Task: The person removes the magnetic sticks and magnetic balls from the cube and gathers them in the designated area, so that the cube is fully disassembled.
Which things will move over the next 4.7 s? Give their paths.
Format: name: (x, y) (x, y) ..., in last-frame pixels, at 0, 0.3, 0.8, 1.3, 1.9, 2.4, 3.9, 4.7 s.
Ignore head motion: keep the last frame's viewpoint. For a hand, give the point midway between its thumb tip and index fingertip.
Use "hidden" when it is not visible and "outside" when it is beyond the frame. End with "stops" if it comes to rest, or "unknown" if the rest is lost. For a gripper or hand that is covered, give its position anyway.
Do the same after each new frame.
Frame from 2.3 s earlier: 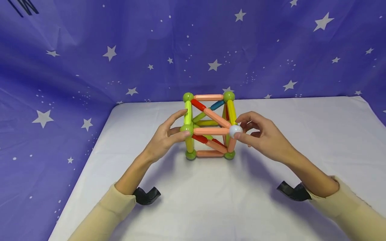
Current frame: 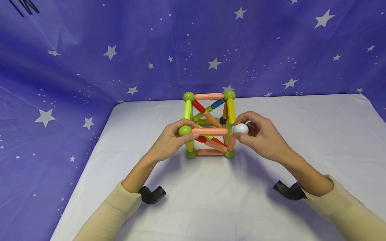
white magnetic ball: (241, 131) (244, 131) (251, 129) (257, 129) (260, 129) (260, 129) hidden hidden
long yellow magnetic stick: (232, 111) (232, 111) (232, 111) (232, 111) (232, 111) (232, 111) (232, 113) (241, 120)
right hand: (236, 131) (239, 131) (247, 129) (254, 128) (258, 128) (259, 127) (227, 106) (236, 112)

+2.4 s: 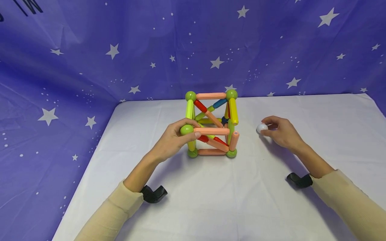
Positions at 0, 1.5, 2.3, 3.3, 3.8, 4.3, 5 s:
long yellow magnetic stick: (234, 111) (234, 113) (243, 119) (269, 160) (271, 173) (271, 174) (271, 176)
right hand: (261, 127) (229, 106) (238, 112) (262, 152) (263, 166) (263, 167) (266, 160)

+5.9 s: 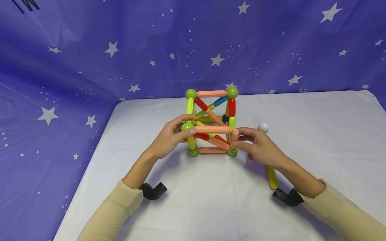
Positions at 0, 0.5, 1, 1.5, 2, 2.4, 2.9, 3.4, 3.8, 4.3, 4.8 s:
long pink magnetic stick: (235, 139) (235, 138) (235, 139) (245, 143) (259, 154) (271, 162) (282, 172) (280, 174) stops
right hand: (230, 141) (230, 141) (231, 141) (241, 137) (254, 146) (265, 153) (276, 163) (275, 165) (277, 160) (248, 141) (211, 133)

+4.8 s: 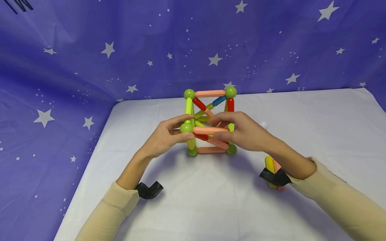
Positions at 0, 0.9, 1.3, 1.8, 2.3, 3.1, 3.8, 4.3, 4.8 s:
long pink magnetic stick: (211, 131) (229, 133) (244, 138) (254, 152) (264, 157) (288, 170) (286, 176) stops
right hand: (210, 133) (223, 134) (239, 138) (246, 150) (256, 154) (280, 165) (282, 168) (280, 159) (240, 114)

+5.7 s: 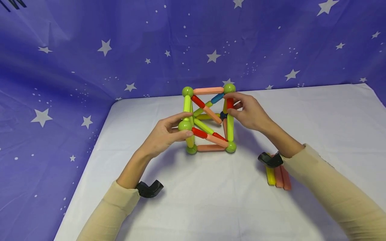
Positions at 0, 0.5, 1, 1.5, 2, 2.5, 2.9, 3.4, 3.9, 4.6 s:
short red magnetic stick: (230, 104) (230, 103) (232, 102) (246, 109) (254, 127) (263, 132) (266, 136) (266, 138) (265, 138) hidden
right hand: (226, 105) (225, 104) (228, 101) (240, 110) (251, 128) (260, 133) (263, 137) (262, 138) (263, 137) (237, 132)

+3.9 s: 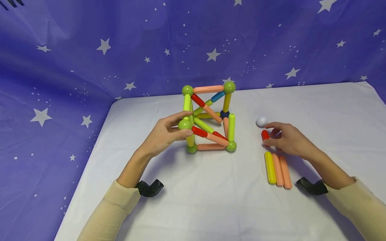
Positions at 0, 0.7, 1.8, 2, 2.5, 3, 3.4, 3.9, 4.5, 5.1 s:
long lime green magnetic stick: (232, 127) (232, 127) (230, 128) (231, 129) (237, 121) (257, 133) (276, 143) (290, 154) (294, 172) (295, 177)
right hand: (263, 136) (237, 131) (229, 135) (230, 135) (237, 130) (255, 132) (274, 142) (287, 153) (289, 167) (281, 156)

